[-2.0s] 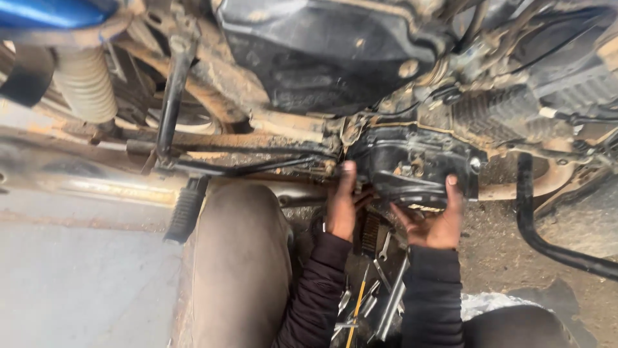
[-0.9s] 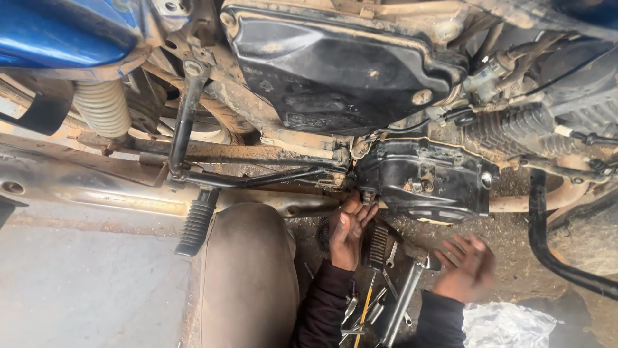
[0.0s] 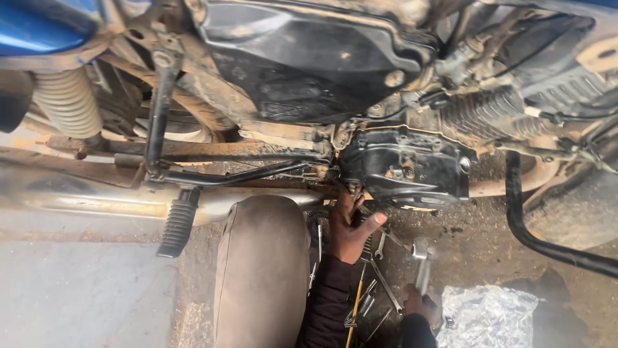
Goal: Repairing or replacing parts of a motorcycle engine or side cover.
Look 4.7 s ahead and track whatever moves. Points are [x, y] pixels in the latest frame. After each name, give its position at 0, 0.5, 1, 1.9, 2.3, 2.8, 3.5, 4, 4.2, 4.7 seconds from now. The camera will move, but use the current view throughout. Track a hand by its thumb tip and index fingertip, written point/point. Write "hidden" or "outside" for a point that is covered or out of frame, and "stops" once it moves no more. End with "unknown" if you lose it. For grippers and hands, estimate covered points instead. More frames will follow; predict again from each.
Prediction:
hammer with steel handle: [422, 273] [445, 268] [419, 242] [430, 252] [391, 275] stops
left hand: [383, 216]/[350, 176] [387, 190]/[364, 179] [387, 184]/[358, 169] [411, 178]/[364, 149] [403, 190]/[348, 165] [394, 176]/[360, 188] [400, 195]/[347, 196] [406, 203]/[352, 162] [408, 207]/[342, 160] [374, 194]/[347, 158]
right hand: [409, 288]/[412, 298] [431, 280]/[431, 280] [417, 255]/[425, 252] [421, 257]/[421, 278] [418, 254]/[415, 262] [456, 170]/[423, 171] [459, 174]/[426, 166] [461, 169]/[430, 163] [460, 170]/[439, 163] [407, 198]/[453, 179]

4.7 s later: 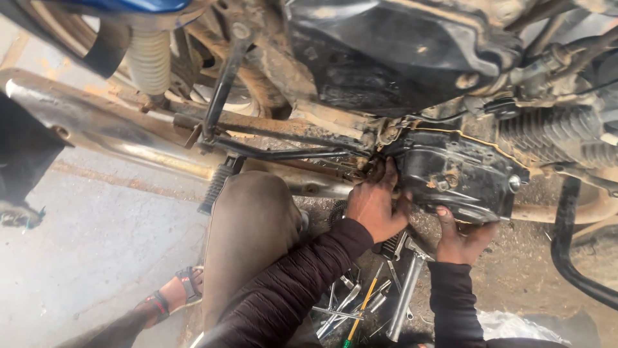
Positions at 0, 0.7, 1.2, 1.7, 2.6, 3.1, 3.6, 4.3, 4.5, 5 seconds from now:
black engine clutch cover: [454, 177] [449, 177] [447, 175] [438, 172] [430, 176] [431, 171] [434, 177] [432, 176] [431, 178] [436, 179]
left hand: [405, 198]/[385, 158] [383, 176]/[380, 171] [380, 173]/[378, 171] [376, 173]/[369, 176] [395, 196]/[366, 164] [365, 184]/[370, 163] [354, 184]/[366, 167] [342, 182]/[364, 169] [342, 180]/[365, 169] [343, 183]/[371, 168]
right hand: [437, 211]/[489, 201] [428, 213]/[499, 208] [445, 219]/[492, 230] [477, 193]/[489, 199] [417, 201]/[475, 200] [417, 203]/[479, 197] [409, 202]/[481, 200] [403, 207]/[476, 208] [404, 208]/[473, 204] [424, 216]/[460, 220]

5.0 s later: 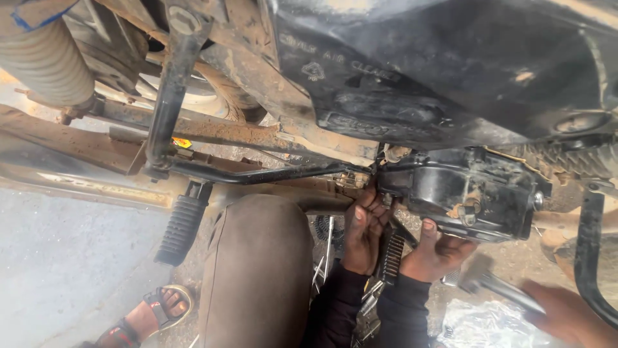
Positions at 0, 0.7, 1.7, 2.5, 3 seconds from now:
black engine clutch cover: [465, 194] [468, 187] [483, 184] [474, 188] [473, 183]
left hand: [356, 211]/[384, 178] [407, 209]/[400, 175] [430, 223]/[382, 189] [430, 246]/[405, 192] [422, 243]/[400, 187]
right hand: [441, 229]/[480, 232] [481, 219]/[463, 212] [462, 219]/[455, 209] [500, 311]/[506, 279] [499, 303]/[498, 268]

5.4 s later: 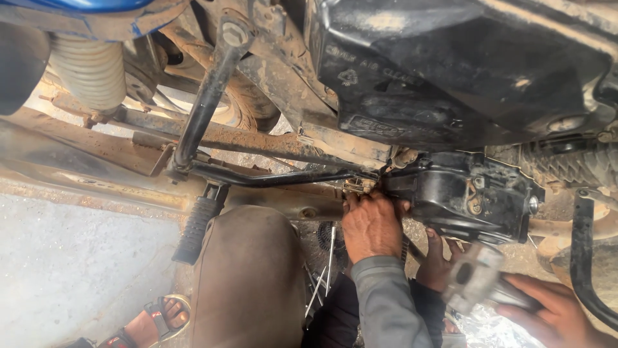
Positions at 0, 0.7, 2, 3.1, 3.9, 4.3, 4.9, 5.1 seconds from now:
black engine clutch cover: [467, 196] [459, 199] [459, 191] [474, 197] [469, 205] [470, 206] [466, 223] [455, 223]
left hand: [384, 206]/[377, 211] [401, 211]/[365, 203] [407, 231]/[399, 200] [422, 236]/[390, 197] [411, 247]/[412, 232] [412, 249]/[414, 241] [415, 263]/[411, 232] [403, 255]/[398, 240]
right hand: [507, 315]/[507, 279] [514, 311]/[518, 287] outside/[559, 334] outside/[533, 312] [514, 319]/[509, 291] [514, 324]/[507, 304] [429, 263]/[472, 251] [438, 274]/[465, 262]

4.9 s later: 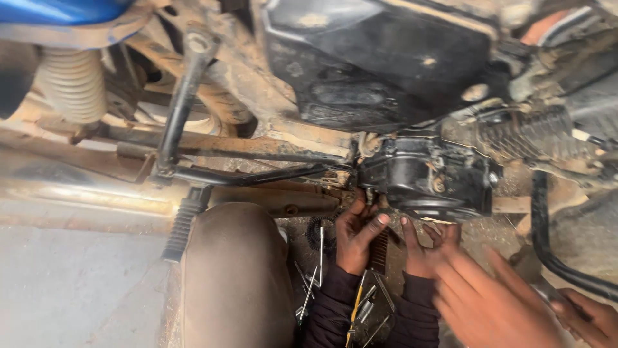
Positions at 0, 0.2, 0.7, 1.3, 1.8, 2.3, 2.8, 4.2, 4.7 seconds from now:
black engine clutch cover: [431, 180] [423, 183] [447, 205] [456, 213] [465, 211] [482, 204] [478, 209] [540, 276] [484, 235]
left hand: [387, 217]/[384, 194] [379, 215]/[376, 206] [407, 238]/[362, 193] [410, 197]/[419, 158] [430, 180]/[449, 125] [428, 184]/[446, 126] [442, 192]/[437, 152] [465, 216]/[469, 202] [417, 227]/[427, 198]
right hand: [405, 221]/[443, 207] [418, 234]/[440, 220] [575, 222]/[592, 195] [532, 191]/[528, 185] [483, 172]/[472, 152] [458, 207]/[486, 143] [492, 224]/[500, 205] [473, 266]/[475, 249] [464, 291]/[496, 228]

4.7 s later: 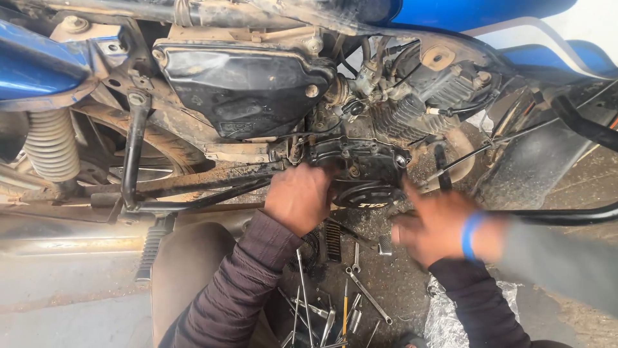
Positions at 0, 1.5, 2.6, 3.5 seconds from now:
black clutch cable with metal bracket: [471, 154] [485, 144] [490, 150] [483, 149]
left hand: [335, 192]/[337, 171] [323, 240]/[328, 225] [348, 278]/[348, 266] [344, 283]/[352, 256]
right hand: [395, 239]/[407, 189] [435, 207]/[431, 171] [408, 140]/[415, 137] [427, 183]/[436, 164]

